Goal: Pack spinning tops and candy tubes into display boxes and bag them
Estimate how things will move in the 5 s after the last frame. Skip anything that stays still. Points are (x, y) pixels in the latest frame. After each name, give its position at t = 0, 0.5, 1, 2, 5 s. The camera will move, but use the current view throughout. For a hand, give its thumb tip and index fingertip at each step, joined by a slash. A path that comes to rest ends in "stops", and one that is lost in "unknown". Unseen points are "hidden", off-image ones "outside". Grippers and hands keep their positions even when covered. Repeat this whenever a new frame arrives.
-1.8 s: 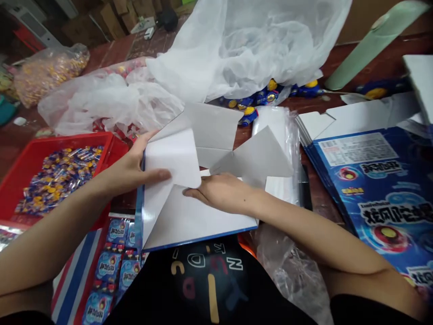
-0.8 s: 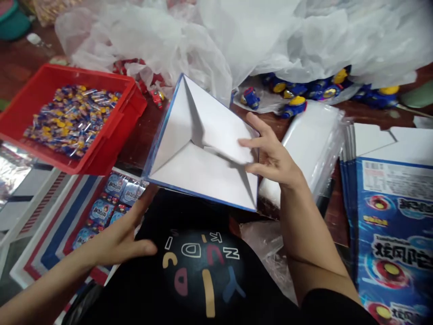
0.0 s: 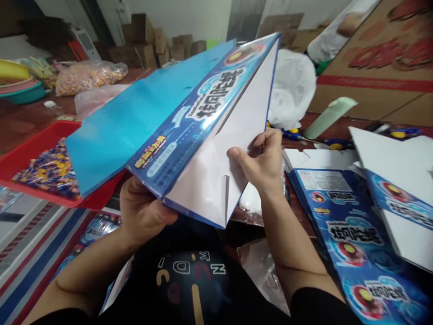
blue and white display box: (196, 131) (184, 127) (177, 145) (172, 146) hidden
white plastic bag of red tops: (100, 97) (100, 97) (100, 97) (100, 97) (154, 108)
right hand: (229, 151)/(257, 146) (230, 147)/(234, 138) (190, 185)/(199, 167) (179, 167)/(171, 161) (170, 105)/(174, 103)

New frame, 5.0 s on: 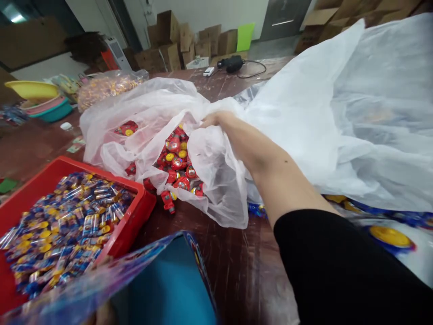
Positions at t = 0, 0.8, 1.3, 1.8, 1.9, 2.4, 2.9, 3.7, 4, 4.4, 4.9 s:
white plastic bag of red tops: (173, 144) (209, 158) (228, 218) stops
red spinning top: hidden hidden (222, 211) outside outside outside outside outside outside outside outside
candy tube with yellow cap: hidden hidden hidden (52, 269) (64, 323) outside outside outside outside outside outside
right hand: (197, 131)/(203, 124) (199, 139)/(197, 118) (214, 219)/(212, 191) (200, 286)/(211, 280) (179, 317)/(183, 282) outside/(156, 311) outside outside/(153, 321) outside outside outside

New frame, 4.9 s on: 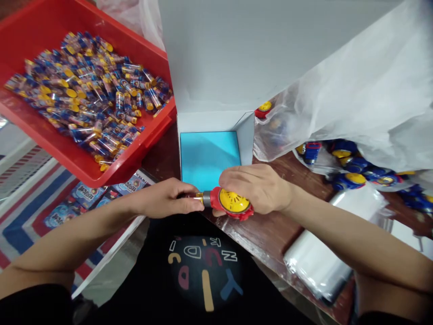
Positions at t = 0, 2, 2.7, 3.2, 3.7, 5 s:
red spinning top: (231, 201) (195, 124) stops
red spinning top: hidden hidden (254, 108) (260, 111) (234, 187) (225, 172)
candy tube with yellow cap: hidden hidden (194, 171) (188, 176) (201, 183) (196, 180)
left hand: (204, 207)/(194, 211) (146, 136)/(143, 138) (197, 175)/(202, 155) (197, 180)/(198, 171) (209, 189)/(209, 186) (192, 185)/(197, 169)
right hand: (220, 207)/(215, 189) (256, 114)/(261, 100) (257, 113)/(261, 107) (263, 116)/(267, 106) (226, 192)/(221, 180) (230, 167)/(220, 153)

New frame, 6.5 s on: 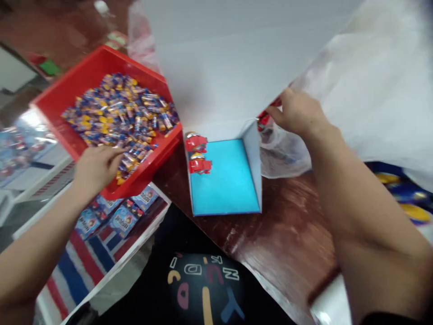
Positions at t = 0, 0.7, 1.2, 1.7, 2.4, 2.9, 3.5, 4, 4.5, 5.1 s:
red spinning top: (273, 107) (298, 147) (256, 187) (234, 216) (222, 202) (237, 198) (202, 190) stops
red spinning top: hidden hidden hidden hidden hidden hidden hidden hidden (307, 145) (250, 225)
candy tube with yellow cap: hidden hidden (148, 147) (190, 211) (191, 205) (200, 199) hidden hidden hidden hidden
candy tube with yellow cap: hidden hidden hidden hidden hidden hidden hidden hidden (155, 196) (219, 225)
left hand: (124, 157)/(125, 153) (156, 151)/(147, 145) (148, 153)/(145, 152) (194, 219)/(200, 203) (198, 213)/(202, 204) (206, 225)/(185, 181) (181, 205)/(180, 185) (139, 151)/(134, 151) (158, 199)/(163, 178) (217, 231)/(226, 220)
right hand: (264, 111)/(271, 107) (304, 149)/(311, 141) (246, 204)/(248, 179) (231, 237)/(228, 212) (228, 227)/(222, 196) (242, 208)/(231, 184) (214, 197)/(199, 178) (268, 97)/(265, 90) (299, 150)/(300, 131) (243, 244)/(250, 213)

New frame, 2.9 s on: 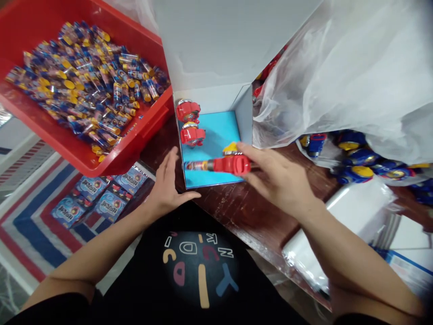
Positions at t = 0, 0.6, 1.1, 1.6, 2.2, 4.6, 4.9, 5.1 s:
red spinning top: (232, 162) (197, 158) stops
red spinning top: hidden hidden hidden (300, 106) (242, 185) (199, 189) stops
blue spinning top: hidden hidden hidden hidden hidden (337, 135) (336, 149) (408, 184)
candy tube with yellow cap: hidden hidden hidden (148, 163) (215, 190) hidden hidden hidden
candy tube with yellow cap: hidden hidden hidden hidden hidden hidden (175, 137) (242, 177)
left hand: (201, 194)/(179, 150) (175, 176)/(173, 154) (122, 123)/(116, 124) (151, 167)/(155, 144) (213, 196)/(222, 184) unknown
right hand: (237, 171)/(228, 146) (210, 162)/(194, 145) (262, 62)/(259, 54) (297, 105)/(297, 90) (239, 202)/(244, 175) (331, 129)/(349, 122) (308, 146)/(335, 132) (372, 210)/outside

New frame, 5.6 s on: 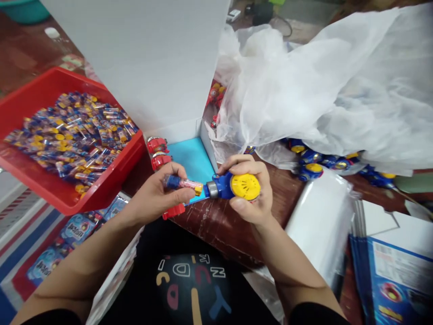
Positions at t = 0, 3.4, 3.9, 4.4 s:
blue spinning top: (235, 187) (182, 146) stops
blue spinning top: hidden (258, 179) (209, 184) (207, 181)
candy tube with yellow cap: hidden (86, 131) (178, 187) (176, 184)
left hand: (197, 189)/(186, 180) (102, 134)/(99, 139) (181, 193)/(187, 187) (181, 191)/(186, 183)
right hand: (231, 203)/(234, 173) (245, 184)/(251, 168) (199, 199)/(205, 179) (205, 206)/(200, 183)

